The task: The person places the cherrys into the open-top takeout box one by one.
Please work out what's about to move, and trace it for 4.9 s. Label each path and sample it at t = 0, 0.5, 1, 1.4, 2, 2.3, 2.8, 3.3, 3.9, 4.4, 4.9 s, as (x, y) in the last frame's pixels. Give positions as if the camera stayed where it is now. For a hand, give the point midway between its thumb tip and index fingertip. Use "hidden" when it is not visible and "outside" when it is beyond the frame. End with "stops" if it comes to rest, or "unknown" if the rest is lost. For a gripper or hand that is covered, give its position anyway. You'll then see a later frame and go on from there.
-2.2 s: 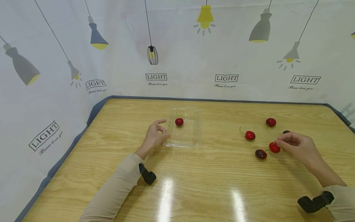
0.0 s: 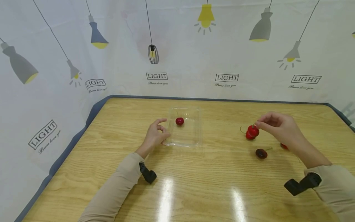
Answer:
red cherry with stem: (254, 131) (245, 127) (233, 122) (224, 118) (211, 117) (206, 120) (196, 119) (192, 119) (188, 116) (187, 117) (184, 116)
right hand: (253, 124) (244, 119) (233, 114) (224, 110) (210, 109) (205, 112) (196, 112) (191, 112) (188, 110) (186, 110) (185, 109)

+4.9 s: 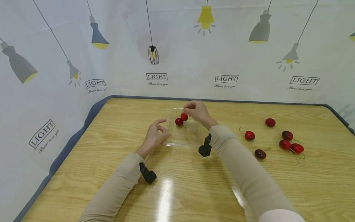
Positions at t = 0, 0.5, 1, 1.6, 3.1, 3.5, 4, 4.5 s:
right hand: (184, 109) (186, 108) (185, 108) (185, 110) (187, 107) (188, 109) (192, 112) (207, 114)

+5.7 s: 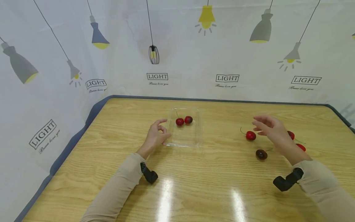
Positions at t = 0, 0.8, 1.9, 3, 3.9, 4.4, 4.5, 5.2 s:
right hand: (250, 119) (267, 130) (268, 143) (265, 147) (264, 150) (265, 151) (265, 151) (267, 148)

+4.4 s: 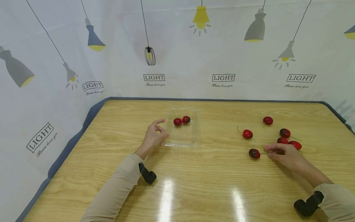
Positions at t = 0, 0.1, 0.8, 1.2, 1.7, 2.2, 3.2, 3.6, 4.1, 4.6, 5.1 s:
dark red cherry with stem: (255, 154) (254, 153) (253, 152) (253, 152) (250, 150) (248, 149) (254, 148) (254, 149) (255, 148) (255, 148) (257, 151)
right hand: (262, 149) (262, 149) (263, 146) (264, 144) (263, 144) (261, 143) (259, 141) stops

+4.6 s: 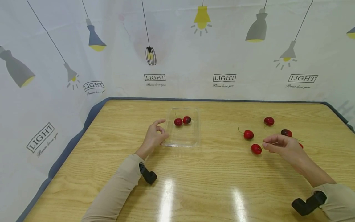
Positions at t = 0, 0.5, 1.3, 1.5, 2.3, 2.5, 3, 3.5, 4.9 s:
dark red cherry with stem: (256, 149) (258, 151) (253, 150) (249, 150) (240, 150) (238, 149) (234, 146) (231, 144) (219, 140)
right hand: (260, 142) (259, 141) (253, 140) (250, 140) (241, 140) (240, 139) (236, 137) (234, 134) (219, 130)

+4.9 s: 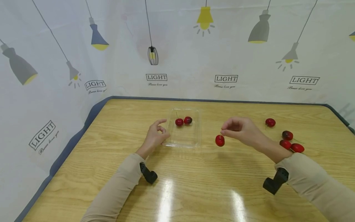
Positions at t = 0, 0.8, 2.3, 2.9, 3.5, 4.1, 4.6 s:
dark red cherry with stem: (220, 141) (212, 136) (192, 126) (186, 122) (180, 125) stops
right hand: (221, 131) (211, 127) (191, 115) (184, 111) (178, 114) stops

